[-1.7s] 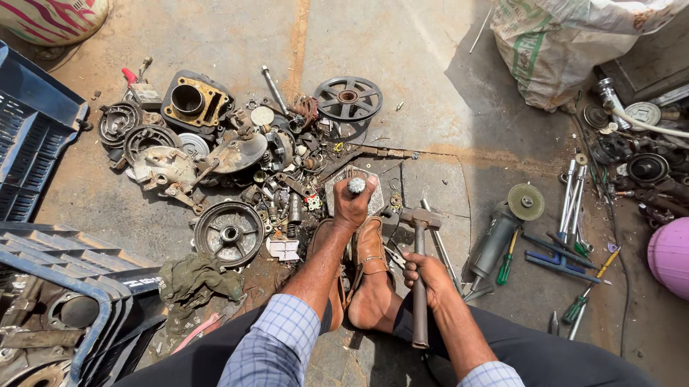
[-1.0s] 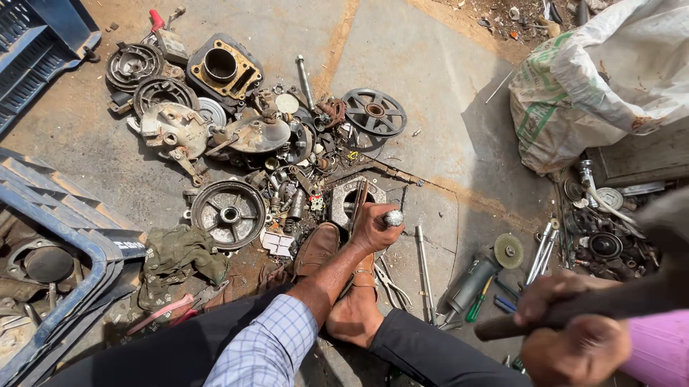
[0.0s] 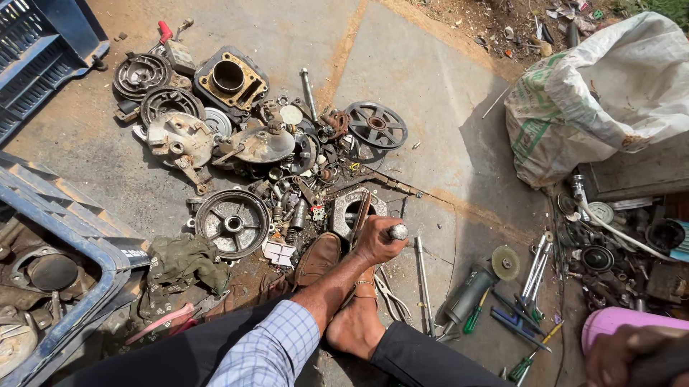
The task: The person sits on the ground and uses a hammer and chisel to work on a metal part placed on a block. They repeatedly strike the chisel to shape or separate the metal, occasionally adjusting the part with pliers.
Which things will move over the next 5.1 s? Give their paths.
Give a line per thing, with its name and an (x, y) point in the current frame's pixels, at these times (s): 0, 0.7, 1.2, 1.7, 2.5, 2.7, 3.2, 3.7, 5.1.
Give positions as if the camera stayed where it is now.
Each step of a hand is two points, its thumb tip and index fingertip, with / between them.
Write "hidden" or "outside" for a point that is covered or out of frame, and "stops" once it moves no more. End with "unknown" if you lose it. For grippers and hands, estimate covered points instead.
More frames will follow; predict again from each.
steel-handled hammer: (662, 363) (582, 360) (418, 307) (419, 306) (398, 305) stops
steel chisel: (394, 233) (383, 222) (319, 254) (354, 298) (421, 283) (419, 281) (405, 301) stops
rusty scissor half with small ring: (278, 285) (278, 285) (278, 285) (278, 285) (274, 279) (275, 282) (341, 256) (389, 319) (394, 305)
left hand: (407, 236)/(401, 234) (399, 226)/(391, 224) (345, 237)/(334, 246) (388, 260)/(383, 275) (269, 290)/(265, 287) (272, 291)/(270, 284) (376, 283)/(371, 270) (435, 343)/(436, 339) (432, 386)/(445, 347)
right hand: (622, 331)/(584, 349) (619, 348)/(566, 336) (414, 298)/(418, 307) (426, 298)/(428, 297) (433, 303)/(433, 310) (428, 304)/(435, 308) (440, 313)/(445, 306) outside outside

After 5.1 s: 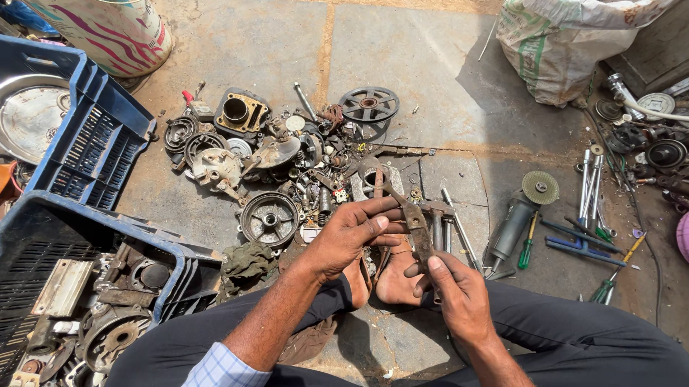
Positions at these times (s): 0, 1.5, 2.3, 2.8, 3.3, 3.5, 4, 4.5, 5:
rusty scissor half with large oval loop: (378, 185) (378, 185) (398, 195) (412, 221) (412, 238) (413, 241) (410, 242) (409, 240) (413, 214)
rusty scissor half with small ring: (416, 228) (467, 160) stops
left hand: (388, 219)/(403, 200) (398, 205)/(377, 196) (381, 208)/(383, 212) (393, 215)/(393, 215) (400, 221)/(384, 221) (402, 225)/(387, 228) (402, 223)/(383, 229) (372, 205)/(365, 203) (419, 230)/(428, 234)
right hand: (431, 261)/(413, 266) (470, 168)/(470, 169) (443, 207)/(446, 190) (443, 228)/(447, 217) (433, 235)/(445, 243) (431, 235)/(446, 243) (430, 241)/(434, 247) (423, 259)/(412, 268) (422, 240)/(409, 252)

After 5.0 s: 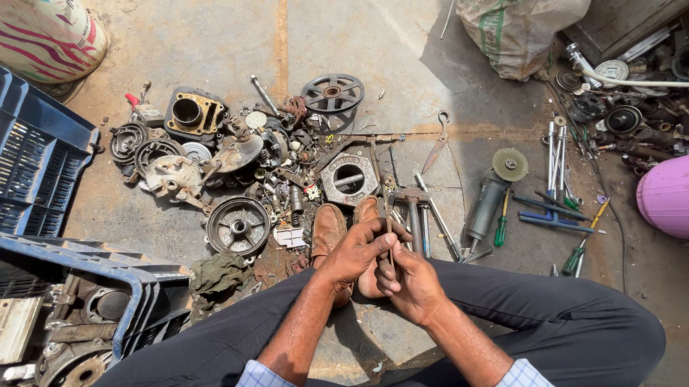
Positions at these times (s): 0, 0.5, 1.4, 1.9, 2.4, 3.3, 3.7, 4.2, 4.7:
steel-handled hammer: (415, 224) (415, 224) (415, 224) (415, 224) (416, 228) (366, 164) (370, 159) (373, 168) (365, 164)
rusty scissor half with large oval loop: (388, 213) (375, 206) (377, 195) (344, 166) (338, 156) stops
left hand: (394, 235)/(404, 236) (380, 219)/(390, 213) (376, 210)/(368, 198) (339, 180)/(329, 170) (332, 168)/(324, 158) (322, 164)/(314, 172) stops
right hand: (398, 243)/(385, 257) (408, 238)/(405, 237) (427, 218)/(429, 220) (423, 215)/(425, 217) (404, 200)/(401, 210) (362, 157)/(368, 156) (365, 154)/(373, 153) (363, 155)/(375, 159) (365, 159)/(376, 161)

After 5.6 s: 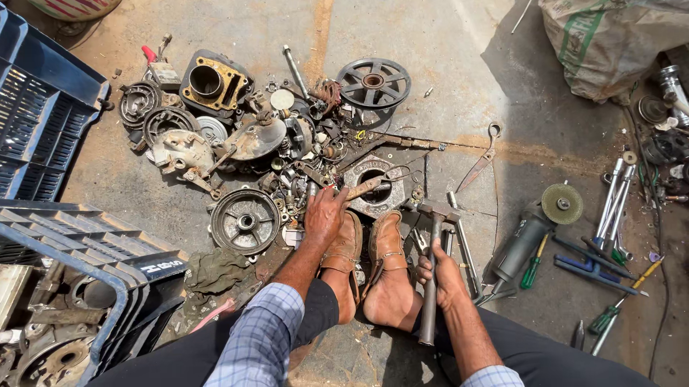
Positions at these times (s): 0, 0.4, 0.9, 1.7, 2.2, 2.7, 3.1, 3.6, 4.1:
rusty scissor half with large oval loop: (368, 186) (366, 182) (390, 190) (420, 346) (346, 311) (266, 269) (197, 266) (164, 306) hidden
left hand: (342, 202)/(345, 187) (341, 198)/(344, 184) (368, 210)/(374, 201) outside/(395, 376) (343, 358)/(336, 335) (238, 321)/(241, 281) (169, 329)/(191, 295) (152, 319)/(181, 304) (187, 277)/(187, 271)
right hand: (436, 237)/(426, 252) (433, 227)/(423, 242) (428, 242)/(420, 254) (475, 307)/(479, 305) (440, 313)/(445, 304) (402, 291)/(410, 282) (336, 266)/(338, 260) (449, 240)/(451, 225) outside

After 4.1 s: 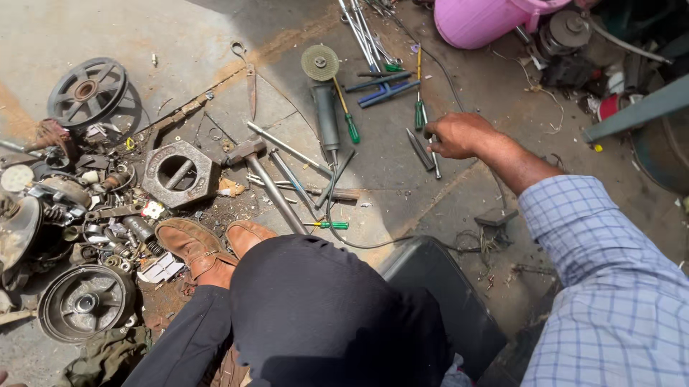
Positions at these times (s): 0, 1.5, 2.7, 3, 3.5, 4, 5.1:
rusty scissor half with large oval loop: hidden hidden outside outside outside outside (50, 124)
red-handled pliers: hidden (159, 373) outside (90, 201) (152, 161) (141, 172) (192, 167)
left hand: (13, 348)/(18, 345) (164, 384)/(146, 382) outside (9, 205)/(8, 184) outside/(19, 227) (5, 217)/outside (79, 187)/(44, 136)
right hand: (431, 153)/(429, 139) (332, 119)/(323, 104) (226, 184)/(198, 156) (49, 269)/(49, 245) (131, 200)/(134, 200) (144, 219)/(147, 212) (220, 191)/(202, 189)

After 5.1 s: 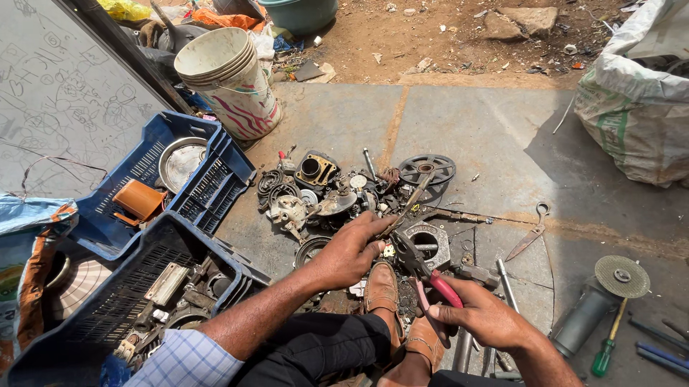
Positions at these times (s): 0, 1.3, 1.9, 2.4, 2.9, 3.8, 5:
rusty scissor half with large oval loop: (401, 215) (404, 231) (394, 229) stops
left hand: (381, 246)/(393, 216) (369, 261)/(369, 241) (374, 252)/(371, 249) (377, 251)/(372, 260) (375, 255)/(376, 256) (373, 253)/(374, 227) (366, 256)/(371, 227)
right hand: (430, 310)/(421, 296) (412, 315)/(415, 318) (417, 302)/(426, 297) (418, 297)/(424, 299) (424, 291)/(434, 282) (414, 290)/(421, 291) (409, 292)/(416, 291)

